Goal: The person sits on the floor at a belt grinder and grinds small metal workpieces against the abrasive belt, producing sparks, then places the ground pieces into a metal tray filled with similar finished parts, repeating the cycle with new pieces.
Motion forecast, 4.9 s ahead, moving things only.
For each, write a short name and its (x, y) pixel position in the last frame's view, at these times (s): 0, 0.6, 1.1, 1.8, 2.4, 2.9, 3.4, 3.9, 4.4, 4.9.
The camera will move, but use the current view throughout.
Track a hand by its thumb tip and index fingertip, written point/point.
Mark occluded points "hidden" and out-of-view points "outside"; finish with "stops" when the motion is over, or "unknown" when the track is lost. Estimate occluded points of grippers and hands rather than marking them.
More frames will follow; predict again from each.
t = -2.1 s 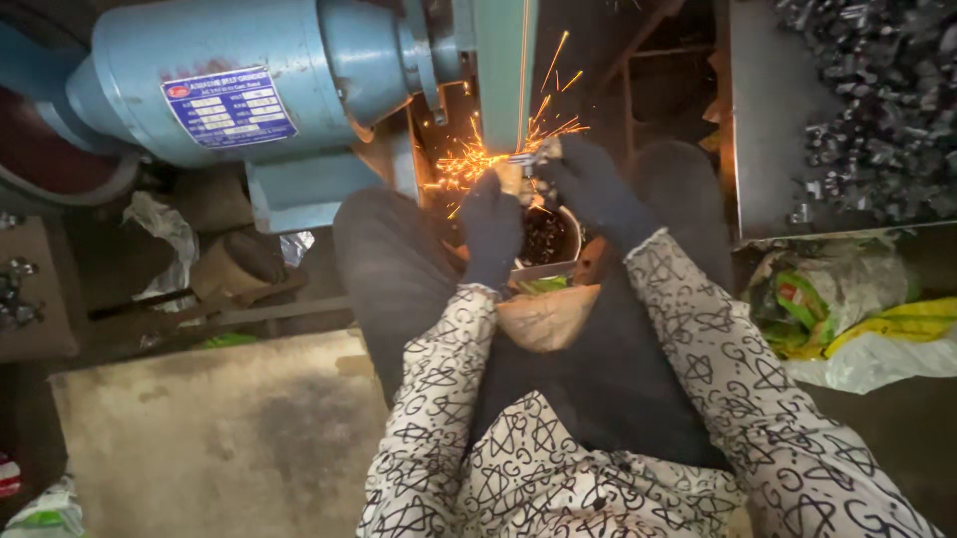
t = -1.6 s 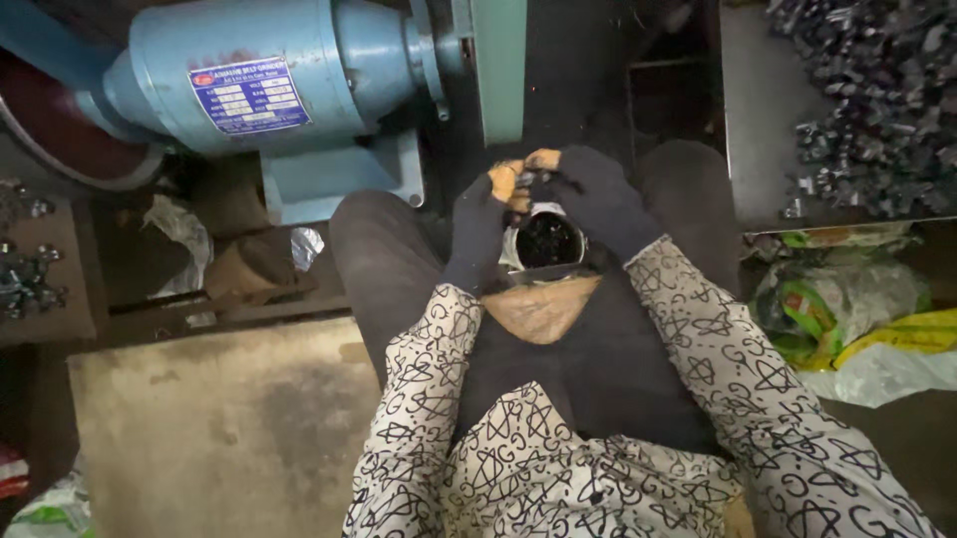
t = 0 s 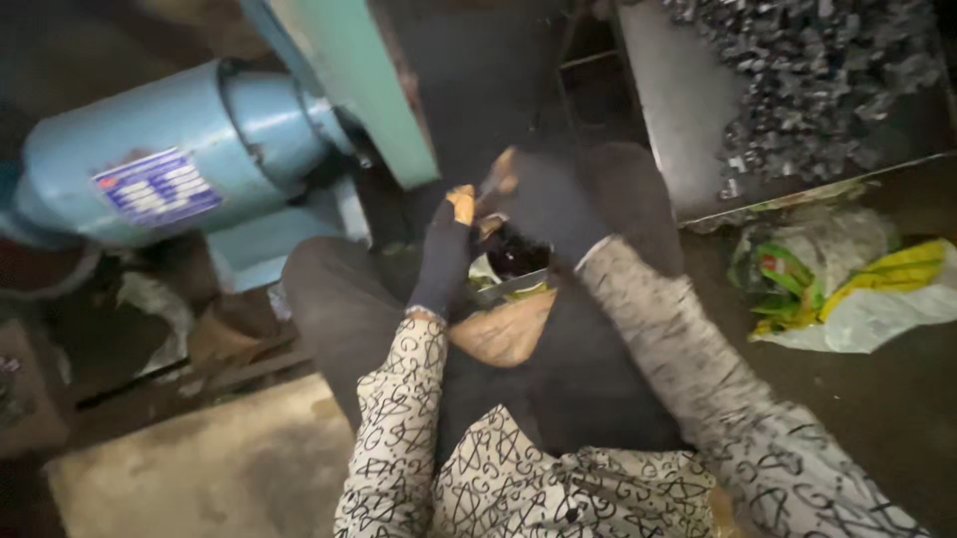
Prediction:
small metal workpiece: (487, 188) (444, 188) (447, 195) (453, 202) (457, 184) (454, 208) (457, 189) hidden hidden hidden
small metal workpiece: hidden hidden hidden hidden hidden hidden hidden hidden (518, 209) (444, 233)
left hand: (468, 206)/(478, 196) (434, 206)/(439, 193) (436, 210)/(443, 203) (447, 211)/(454, 196) (451, 195)/(454, 191) (447, 215)/(439, 196) (445, 206)/(447, 203) (504, 266)/(501, 264) (477, 215)/(495, 224) (442, 224)/(451, 217)
right hand: (508, 189)/(515, 166) (453, 208)/(445, 210) (463, 212)/(458, 210) (461, 215)/(459, 216) (468, 188)/(471, 190) (465, 218)/(461, 217) (468, 192)/(462, 197) (696, 66)/(699, 55) (522, 198)/(507, 189) (443, 249)/(448, 260)

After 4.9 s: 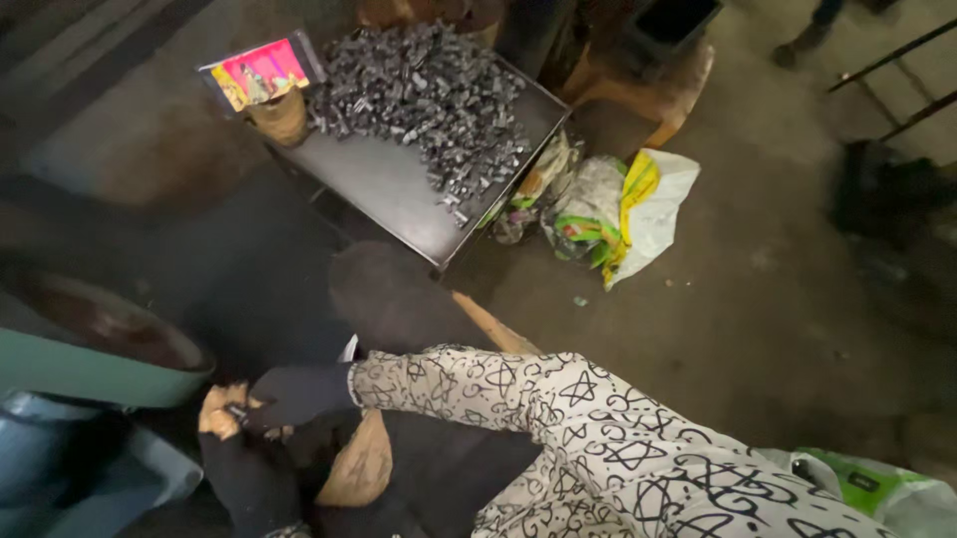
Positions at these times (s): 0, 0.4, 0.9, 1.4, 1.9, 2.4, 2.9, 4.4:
small metal workpiece: (236, 414) (226, 402) (215, 387) (225, 365) (228, 389) (227, 373) (236, 403) hidden
left hand: (237, 406)/(248, 391) (243, 398)/(254, 382) (210, 400)/(215, 394) (247, 390)/(230, 381) (217, 405)/(225, 388) (212, 388)/(219, 387) (227, 409)/(219, 398) (314, 389)/(299, 382)
right hand: (225, 434)/(248, 436) (238, 426)/(223, 409) (230, 391)/(248, 395) (238, 377)/(231, 380) (250, 390)/(247, 393) (238, 369)/(246, 370) (253, 408)/(251, 413) (313, 161)/(309, 151)

